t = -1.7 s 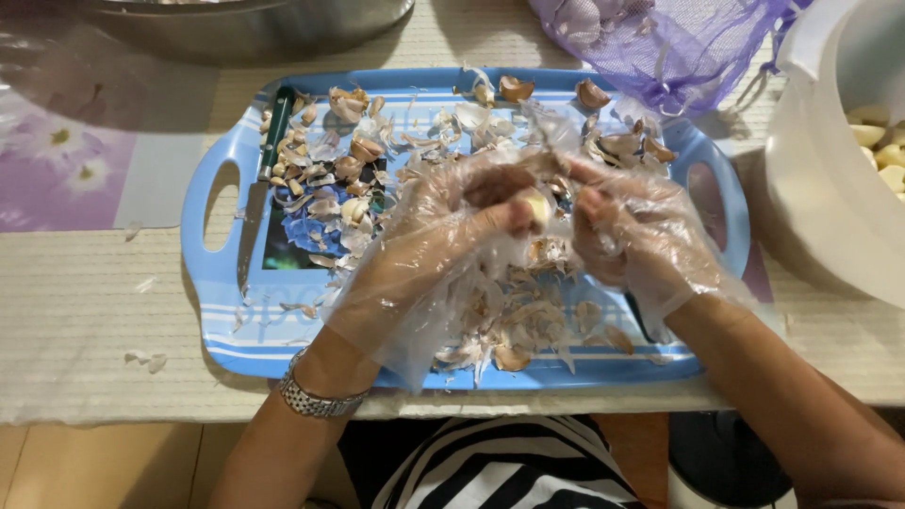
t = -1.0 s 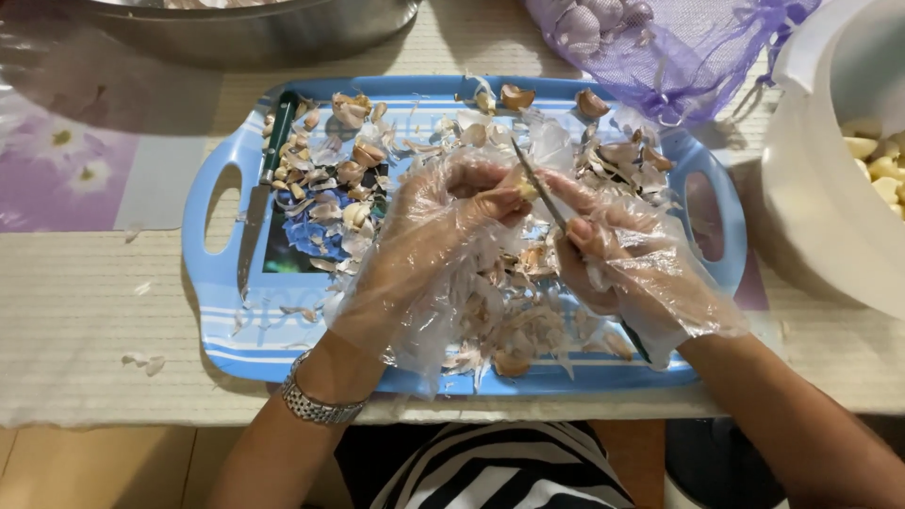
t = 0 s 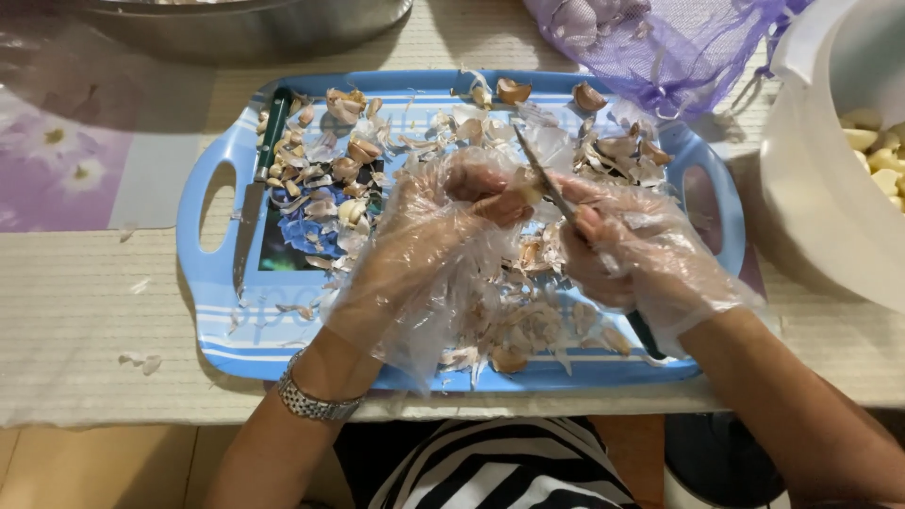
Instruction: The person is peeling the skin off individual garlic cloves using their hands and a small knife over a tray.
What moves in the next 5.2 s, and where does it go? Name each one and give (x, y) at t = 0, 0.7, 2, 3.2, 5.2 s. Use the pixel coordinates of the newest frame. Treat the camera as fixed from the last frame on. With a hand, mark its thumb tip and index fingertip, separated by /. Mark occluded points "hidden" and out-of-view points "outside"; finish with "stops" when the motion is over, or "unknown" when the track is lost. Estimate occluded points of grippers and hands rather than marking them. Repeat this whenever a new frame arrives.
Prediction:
small green-handled knife: (587, 240) (602, 228) hidden (573, 283) (573, 283)
pale garlic clove: (530, 194) (525, 209) hidden (530, 212) (550, 244)
left hand: (415, 170)/(497, 194) (525, 222)/(533, 191) (497, 279)/(501, 195) (419, 168)/(493, 190) (542, 246)/(549, 225)
right hand: (620, 204)/(536, 203) (616, 185)/(579, 173) (551, 290)/(567, 140) (597, 212)/(594, 200) (614, 235)/(620, 201)

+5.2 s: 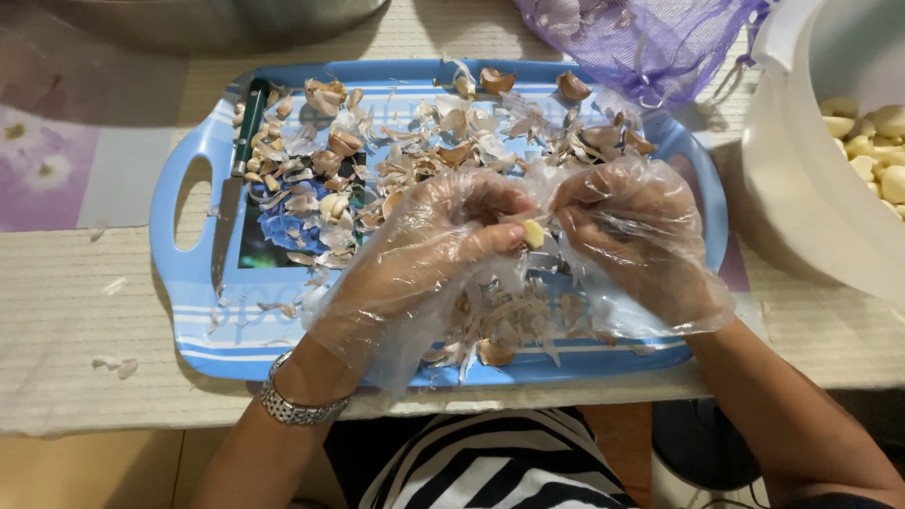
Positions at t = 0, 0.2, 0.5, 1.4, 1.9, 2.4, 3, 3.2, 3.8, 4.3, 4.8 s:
pale garlic clove: (533, 232) (530, 244) (523, 210) (534, 209) (536, 209) (547, 216) (526, 202) (509, 186) (535, 211) (537, 215) (545, 221)
left hand: (525, 234)/(532, 212) (524, 241)/(533, 212) (517, 220)/(526, 199) (523, 216)/(524, 205) (539, 229)/(540, 201) (485, 221)/(521, 196) (513, 210)/(540, 189) (502, 198)/(523, 176) (539, 228)/(545, 202) (509, 256)/(467, 175) (526, 249)/(503, 183)
right hand: (598, 222)/(603, 187) (582, 198)/(576, 193) (556, 229)/(548, 212) (602, 223)/(576, 212) (563, 221)/(554, 205) (575, 219)/(566, 226) (562, 233)/(557, 227) (565, 248)/(549, 234) (557, 223)/(545, 204) (557, 231)/(552, 213) (563, 224)/(558, 229)

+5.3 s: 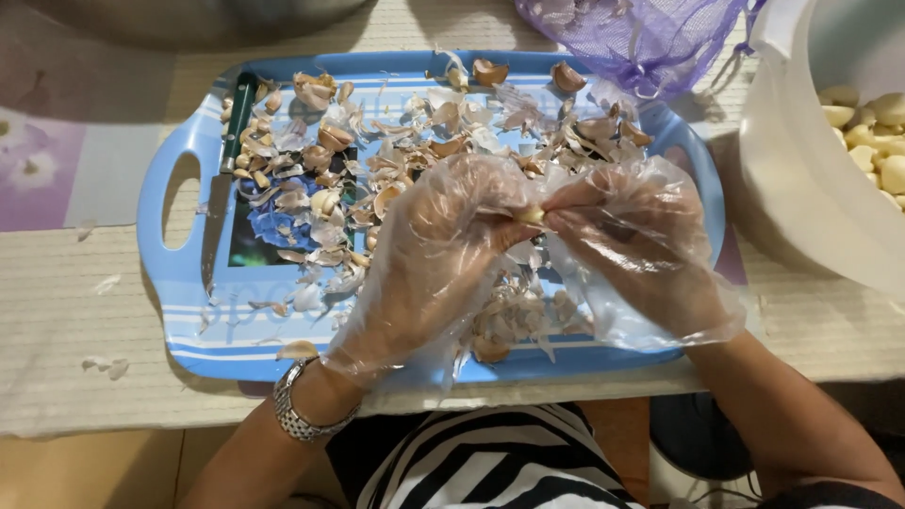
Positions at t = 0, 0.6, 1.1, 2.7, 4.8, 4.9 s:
pale garlic clove: (532, 215) (534, 212) (533, 209) (523, 210) (809, 245) (737, 251)
left hand: (517, 240)/(495, 179) (529, 234)/(540, 193) (531, 231)/(535, 207) (520, 218)/(515, 204) (439, 139)/(457, 165) (466, 161)/(483, 182)
right hand: (556, 236)/(554, 217) (561, 235)/(563, 203) (550, 217)/(542, 206) (534, 224)/(536, 244) (797, 254)/(797, 249) (770, 273)/(742, 292)

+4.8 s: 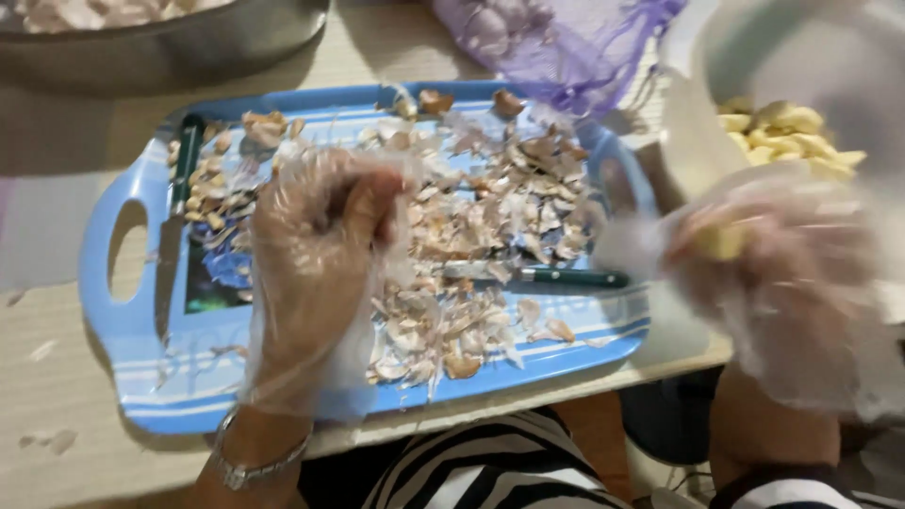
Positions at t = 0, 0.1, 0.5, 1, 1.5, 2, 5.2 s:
pale garlic clove: (721, 240) (663, 251) (530, 271) (513, 261) (499, 255) (498, 257) hidden
partial garlic bulb: (285, 173) (285, 173) (285, 173) (285, 173) (285, 173) (285, 173) (358, 225)
left hand: (391, 174)/(410, 195) (418, 192)/(435, 210) (503, 279)/(519, 257) (487, 261)/(503, 246) (483, 272)/(491, 248) (484, 273)/(474, 253) (353, 230)/(387, 195)
right hand: (713, 249)/(713, 244) (692, 267)/(672, 286) (573, 233)/(525, 264) (535, 259)/(519, 247) (517, 267)/(506, 245) (532, 266)/(508, 254) (503, 262)/(487, 266)

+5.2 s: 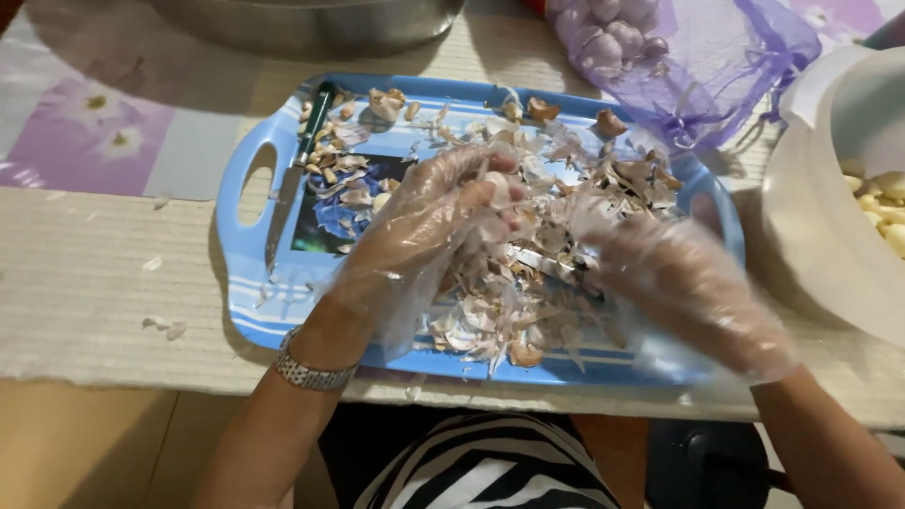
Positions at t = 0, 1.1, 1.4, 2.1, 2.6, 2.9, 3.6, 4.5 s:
partial garlic bulb: (495, 189) (534, 234) (531, 233) (532, 230) (536, 230) (541, 235) (541, 237) (552, 238)
left hand: (495, 191)/(519, 171) (537, 246)/(557, 193) (537, 259)/(521, 195) (531, 249)/(518, 212) (524, 252)/(529, 195) (497, 284)/(486, 198) (534, 269)/(534, 216) (541, 222)/(532, 175)
right hand: (587, 263)/(569, 264) (553, 243)/(527, 237) (524, 262)/(517, 220) (542, 246)/(528, 228) (535, 229)/(532, 234) (548, 239)/(549, 231) (551, 237)/(533, 234) (587, 190)/(585, 177)

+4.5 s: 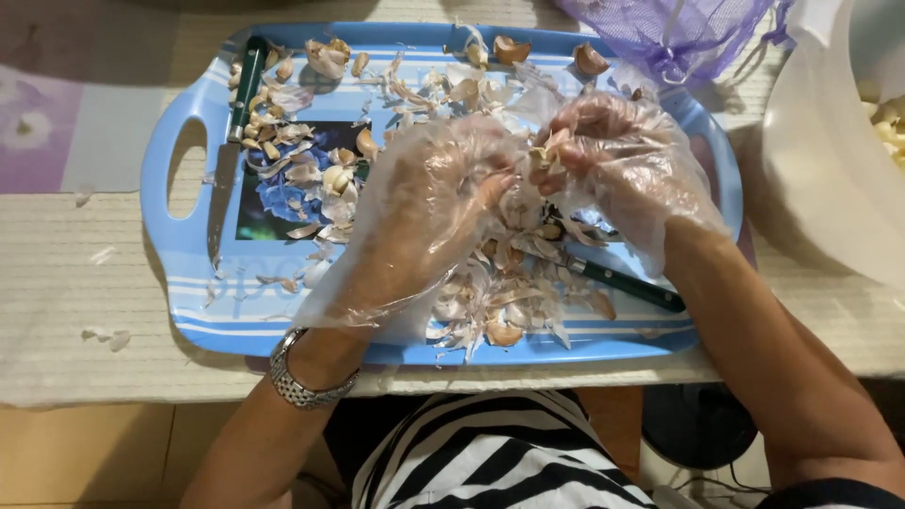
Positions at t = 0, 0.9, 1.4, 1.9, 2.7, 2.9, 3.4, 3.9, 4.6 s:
small green-handled knife: (587, 269) (561, 255) (594, 207) (532, 180) (548, 173) (563, 194) (579, 184) (558, 202) (563, 199)
brown-skinned garlic clove: (542, 156) (492, 136) (486, 121) (510, 160) (538, 169) (535, 187) (533, 194) (537, 200) (515, 174)
left hand: (503, 190)/(483, 136) (484, 145)/(501, 122) (477, 129)/(481, 114) (401, 169)/(456, 150) (447, 210)/(466, 151) (440, 150)/(472, 158) (438, 157)/(500, 160) (538, 169)/(539, 193) (502, 175)/(478, 155)
right hand: (559, 146)/(557, 130) (572, 253)/(546, 221) (621, 181)/(561, 168) (592, 171)/(529, 128) (581, 195)/(553, 165) (590, 191)/(566, 197) (715, 140)/(563, 166) (608, 215)/(548, 188) (600, 206)/(557, 185)

